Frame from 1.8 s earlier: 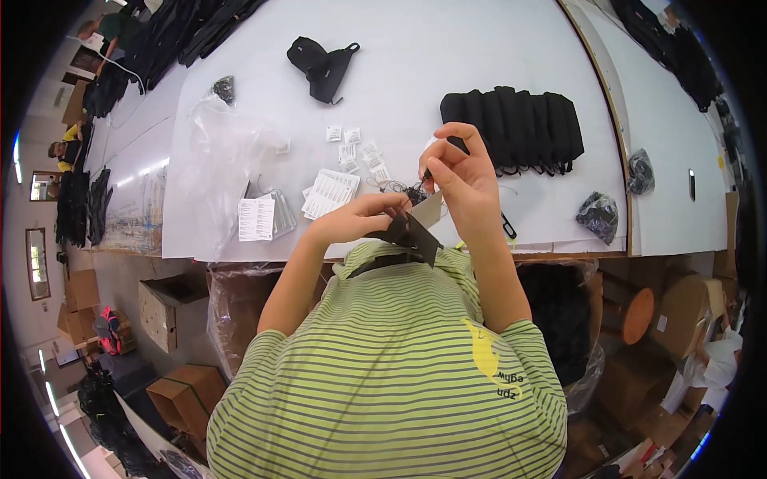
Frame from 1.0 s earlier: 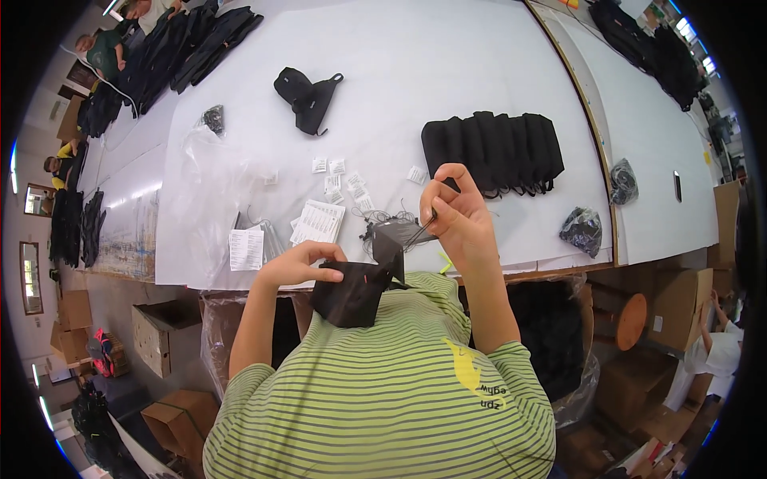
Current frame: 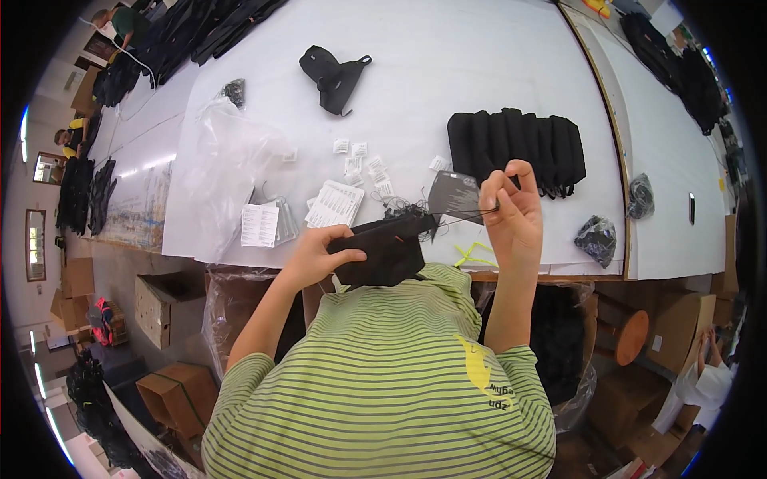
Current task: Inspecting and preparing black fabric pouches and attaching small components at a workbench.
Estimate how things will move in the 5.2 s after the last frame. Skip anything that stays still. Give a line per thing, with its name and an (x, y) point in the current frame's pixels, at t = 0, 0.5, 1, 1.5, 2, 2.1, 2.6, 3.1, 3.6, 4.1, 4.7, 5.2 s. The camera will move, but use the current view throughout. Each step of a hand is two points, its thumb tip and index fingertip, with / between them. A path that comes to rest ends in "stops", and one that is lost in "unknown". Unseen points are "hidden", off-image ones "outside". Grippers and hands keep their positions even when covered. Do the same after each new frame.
black zippered fabric pouch: (379, 253) (391, 240) (387, 268) (365, 236) (381, 254) (384, 256) (402, 258) (411, 239) (416, 249) (410, 230) (387, 190) (378, 190)
dark hang tag with string: (455, 196) (464, 197) (430, 258) (487, 227) (506, 230) (510, 227) (478, 202) hidden hidden hidden hidden hidden
left hand: (362, 255)/(352, 248) (371, 250)/(365, 242) (348, 288)/(360, 278) (344, 249)/(342, 245) (358, 259)/(357, 248) (360, 260)/(358, 248) (380, 267)/(376, 252) (395, 260)/(393, 245) (399, 241)/(398, 235) (361, 173)/(352, 166) (381, 198)/(375, 175) (370, 182)/(368, 170)
right hand: (499, 193)/(506, 169) (526, 202)/(529, 179) (433, 279)/(411, 249) (480, 237)/(481, 213) (499, 229)/(500, 223) (504, 228)/(505, 227) (489, 197)/(477, 220) (423, 233)/(442, 231) (426, 265)/(427, 247) (438, 252)/(432, 241) (421, 225)/(413, 208) (448, 207)/(434, 212)

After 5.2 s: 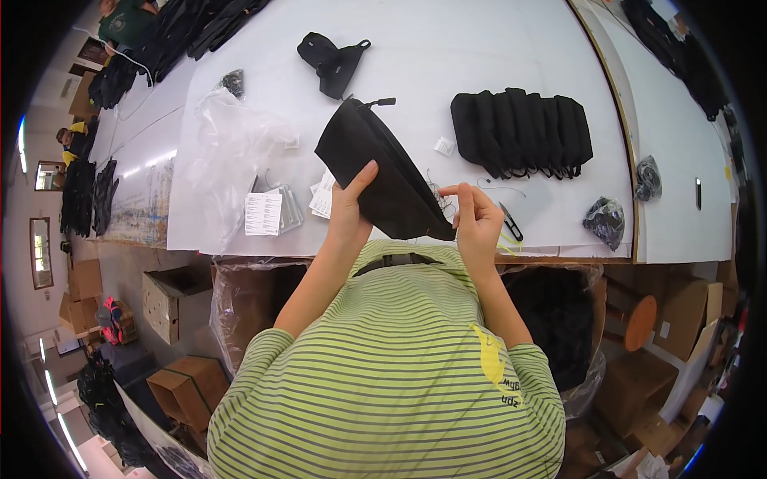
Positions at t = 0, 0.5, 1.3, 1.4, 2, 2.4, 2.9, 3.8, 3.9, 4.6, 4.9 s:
black zippered fabric pouch: (381, 171) (410, 201) (357, 162) (353, 152) (415, 160) (480, 141) (588, 147) (594, 141) stops
dark hang tag with white label: (324, 195) (324, 195) (324, 195) (324, 195) (324, 195) (324, 195) (324, 195) (339, 189) (351, 187) (407, 209) (402, 180)
thin black tag string: (502, 188) (502, 188) (502, 188) (502, 188) (502, 188) (502, 188) (502, 188) (501, 183) (506, 175) (408, 185) hidden
left hand: (373, 164)/(371, 153) (415, 195)/(413, 182) (343, 143)/(355, 139) (337, 142)/(344, 135) (373, 151)/(357, 134) (362, 172)/(350, 154) (332, 219)/(307, 200) (339, 198)/(323, 189) (349, 199)/(339, 188) (403, 225)/(417, 209) (393, 201)/(399, 185)
right hand: (454, 187)/(439, 193) (453, 165)/(436, 157) (413, 212)/(414, 196) (430, 191)/(439, 164) (455, 185)/(458, 175) (528, 152)/(528, 144) (598, 168)/(598, 168) (519, 199)/(523, 200) (522, 186)/(525, 190) (419, 188)/(418, 179) (434, 185)/(423, 162)

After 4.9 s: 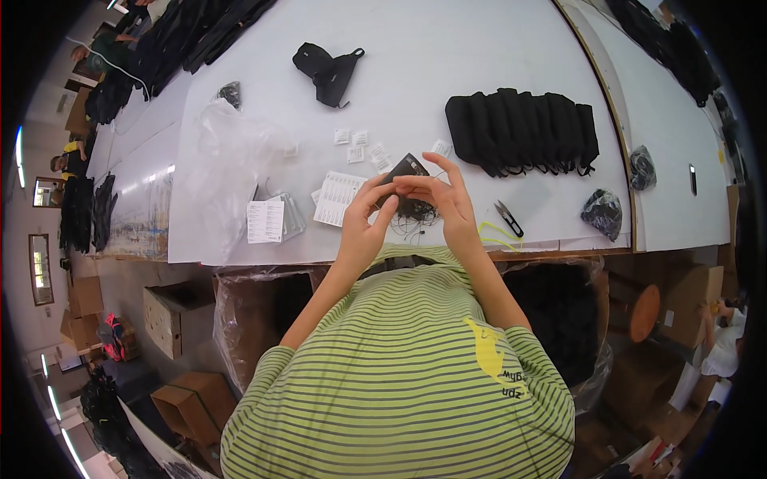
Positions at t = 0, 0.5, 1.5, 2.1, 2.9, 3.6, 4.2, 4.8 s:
dark hang tag with white label: (404, 177) (411, 181) (404, 190) (396, 207) (404, 232) (410, 194) (431, 179) (432, 189)
black fabric pouch with logo: (312, 60) (312, 60) (312, 60) (312, 60) (312, 60) (312, 60) (315, 59) (407, 114)
black fabric pouch with logo: (337, 79) (337, 79) (337, 79) (337, 79) (337, 79) (337, 79) (337, 79) (418, 161)
left hand: (395, 201)/(401, 186) (409, 198)/(409, 189) (401, 204)/(396, 194) (406, 213)/(399, 206) (383, 195)/(393, 214) (391, 154)/(392, 157) (324, 90)/(305, 79) (384, 165)/(384, 156)
right hand: (435, 182)/(423, 161) (435, 191)/(427, 163) (415, 206)/(416, 200) (412, 210)/(415, 205) (415, 215)/(418, 210) (421, 199)/(421, 203) (436, 186)/(437, 191) (437, 197)/(439, 201)

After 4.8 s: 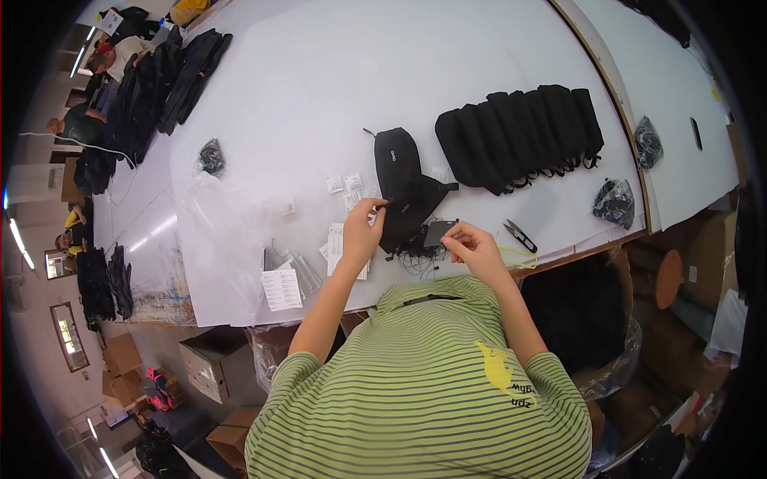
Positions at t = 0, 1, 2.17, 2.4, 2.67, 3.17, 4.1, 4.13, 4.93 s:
dark hang tag with white label: (439, 234) (421, 264) (436, 298) (436, 298) (442, 295) (462, 305) (461, 344) (460, 344) (448, 326)
black fabric pouch with logo: (397, 164) (419, 261) (419, 261) (419, 261) (419, 261) (404, 242) (451, 316) (451, 317) (470, 306)
black fabric pouch with logo: (418, 204) (439, 221) stops
thin black tag string: hidden (423, 259) (433, 281) (431, 280) (432, 278) hidden hidden hidden hidden
left hand: (385, 209)/(383, 199) (418, 261)/(420, 250) (427, 290)/(424, 286) (429, 288)/(424, 284) (431, 287)/(426, 284) (452, 307)/(449, 300) (419, 296)/(426, 289) (420, 299)/(427, 292) (411, 293)/(421, 281)
right hand: (445, 241)/(447, 243) (432, 267)/(433, 259) (439, 277)/(440, 277) (436, 279)/(440, 281) (438, 275)/(443, 277) (421, 248)/(423, 226) (466, 288)/(466, 281) (468, 287)/(469, 280) (465, 283)/(463, 275)

